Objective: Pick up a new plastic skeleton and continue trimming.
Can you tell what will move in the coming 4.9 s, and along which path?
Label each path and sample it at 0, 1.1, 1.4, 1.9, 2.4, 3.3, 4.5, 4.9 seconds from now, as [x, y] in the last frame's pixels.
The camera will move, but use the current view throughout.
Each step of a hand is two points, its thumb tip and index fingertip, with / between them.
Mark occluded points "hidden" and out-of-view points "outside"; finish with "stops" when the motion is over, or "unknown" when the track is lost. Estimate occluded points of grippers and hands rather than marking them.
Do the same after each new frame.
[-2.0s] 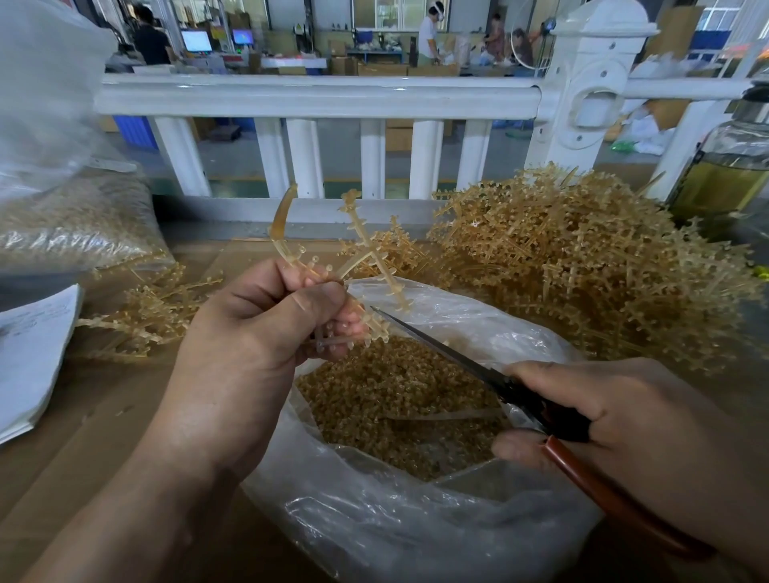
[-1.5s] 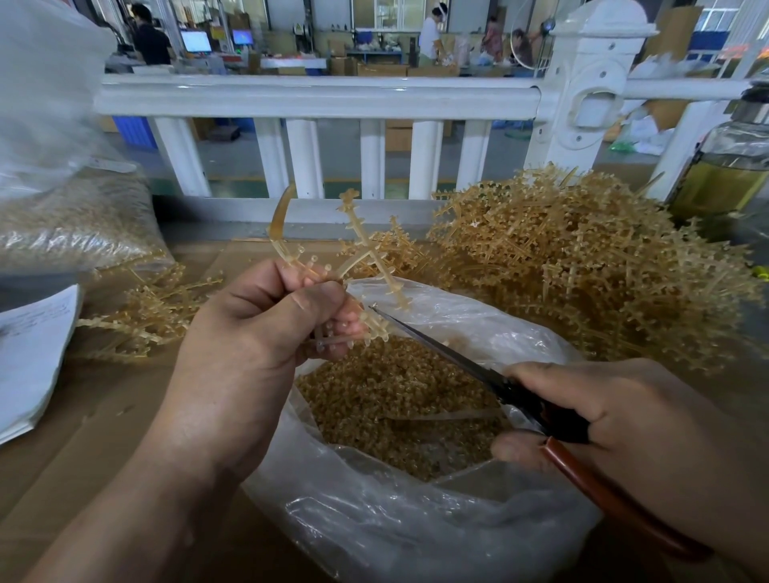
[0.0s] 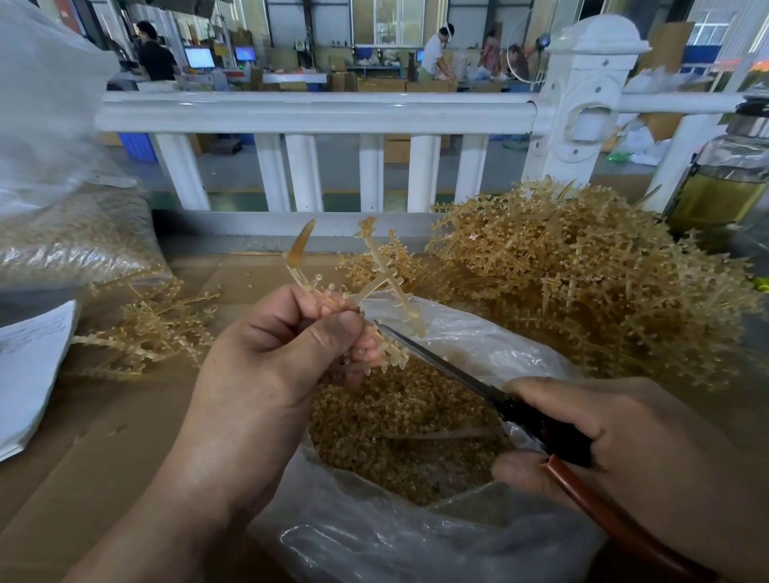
amber branched plastic skeleton: [361, 298] [366, 301] [368, 306] [370, 307] [367, 304] [381, 310] stops
left hand: [351, 321]/[347, 331] [365, 323]/[359, 335] [362, 328]/[359, 339] [368, 333]/[364, 336] [363, 329]/[355, 335] [373, 339]/[362, 342] [383, 329]/[374, 341] [384, 333]/[368, 345]
right hand: [500, 477]/[497, 419] [501, 475]/[500, 419] [491, 461]/[499, 426] [494, 471]/[482, 402] [495, 462]/[487, 414] [494, 462]/[507, 437] [494, 463]/[488, 419] [494, 457]/[513, 435]

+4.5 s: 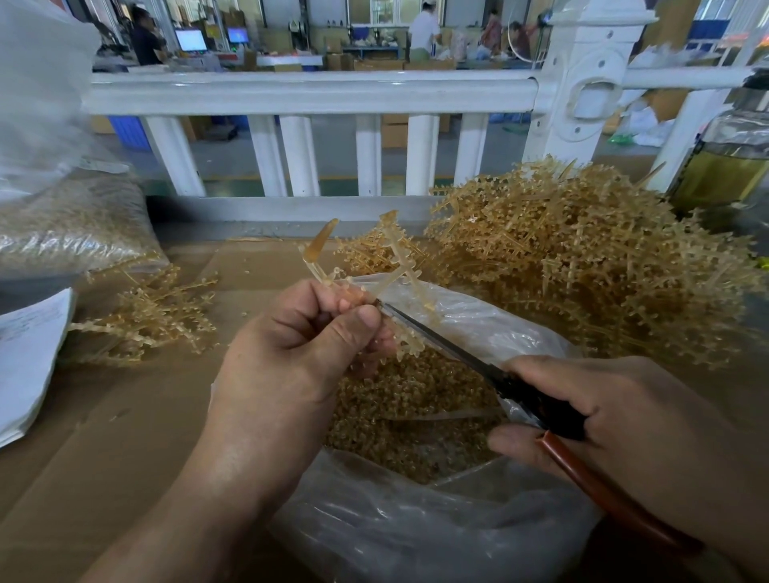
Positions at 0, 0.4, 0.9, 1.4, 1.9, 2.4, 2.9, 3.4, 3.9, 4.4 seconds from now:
right hand: [492, 440]/[486, 399] [492, 434]/[511, 414] unknown

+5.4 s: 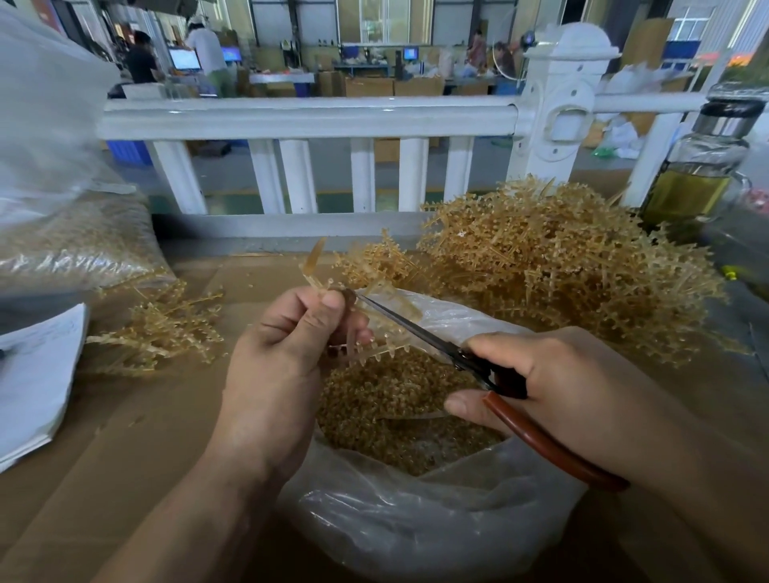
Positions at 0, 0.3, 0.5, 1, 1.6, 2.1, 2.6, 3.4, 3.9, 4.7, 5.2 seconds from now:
amber branched plastic skeleton: [364, 309] [348, 305] [355, 310] [370, 315] [391, 321] [395, 321] stops
red-handled scissors: [477, 367] [461, 359] [469, 367] [475, 372] [478, 372] [480, 372] [482, 373] [481, 372] [481, 372] [485, 372] [488, 372]
left hand: [338, 290]/[351, 316] [326, 295]/[333, 307] [334, 300]/[341, 309] [355, 313]/[349, 319] [379, 319]/[372, 342] [383, 324]/[377, 338] [378, 323]/[380, 342] [375, 318]/[377, 341] [374, 319]/[376, 345] [377, 317]/[379, 344] [374, 319]/[372, 344]
right hand: [446, 402]/[489, 386] [429, 390]/[475, 388] [449, 400]/[445, 375] [449, 415]/[453, 359] [452, 409]/[454, 356] [450, 408]/[447, 357] [454, 407]/[456, 374] [453, 403]/[463, 387] [452, 404]/[473, 389] [454, 410]/[484, 391] [458, 406]/[499, 398]

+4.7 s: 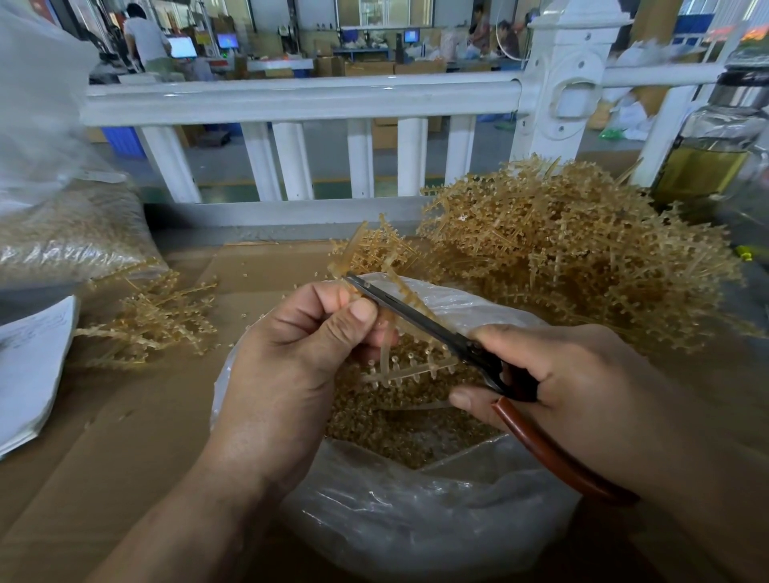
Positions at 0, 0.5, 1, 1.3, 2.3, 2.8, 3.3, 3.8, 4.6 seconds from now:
amber branched plastic skeleton: [392, 313] [392, 313] [380, 312] [403, 327] [442, 293] [442, 293] [343, 262] [319, 257] [359, 258]
red-handled scissors: [485, 362] [489, 361] [514, 312] [506, 317] [560, 296] [552, 300] [514, 301] [460, 364] [467, 366]
left hand: [369, 304]/[372, 333] [367, 306]/[365, 333] [372, 295]/[356, 320] [381, 309]/[387, 329] [415, 325]/[413, 322] [413, 322]/[429, 341] [320, 275]/[325, 294] [288, 263]/[297, 277] [328, 279]/[339, 294]
right hand: [452, 402]/[485, 382] [457, 398]/[501, 389] [489, 344]/[470, 296] [454, 346]/[453, 298] [484, 319]/[502, 276] [477, 328]/[507, 272] [494, 332]/[473, 273] [431, 422]/[428, 348] [428, 412]/[432, 348]

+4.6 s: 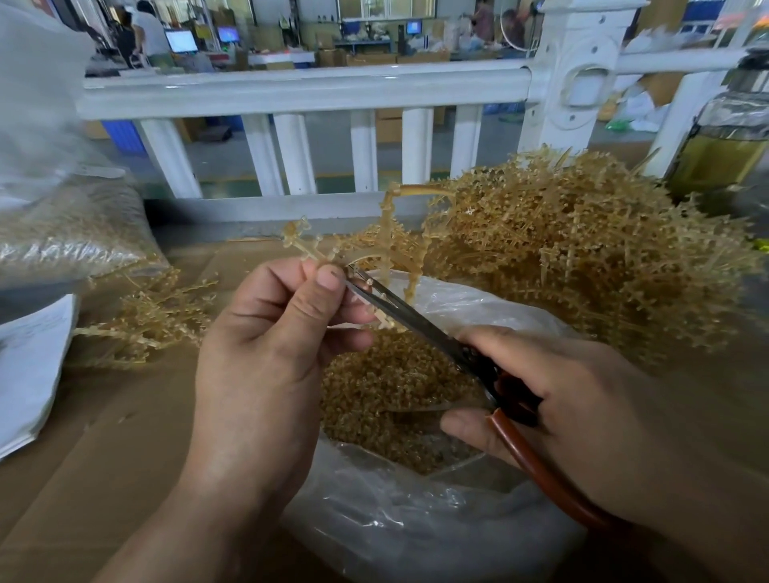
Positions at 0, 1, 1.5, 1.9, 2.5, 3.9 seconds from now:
right hand: [442, 420]/[443, 349] [435, 419]/[438, 348] [440, 424]/[440, 343] [450, 426]/[441, 348] [452, 420]/[448, 367] [453, 399]/[477, 386]

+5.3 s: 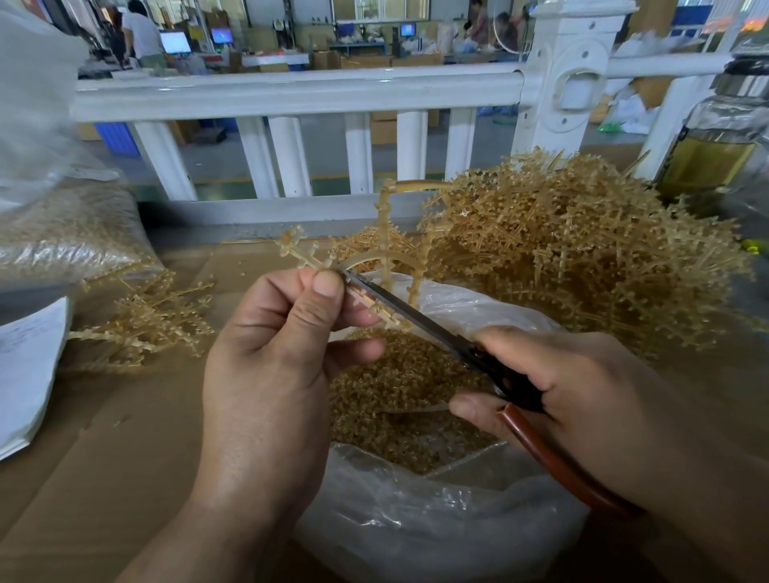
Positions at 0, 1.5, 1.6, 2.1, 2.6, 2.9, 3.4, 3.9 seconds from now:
amber branched plastic skeleton: [367, 257] [361, 262] [362, 262] [363, 262] [366, 262] [362, 261] [381, 294] [381, 298]
red-handled scissors: [489, 365] [486, 368] [486, 367] [488, 365] [491, 365] [487, 367] [474, 369] [480, 364]
right hand: [455, 400]/[480, 386] [454, 404]/[457, 361] [453, 403]/[456, 357] [453, 403]/[454, 354] [458, 396]/[474, 374] [452, 402]/[468, 378] [439, 415]/[431, 344] [442, 403]/[449, 356]

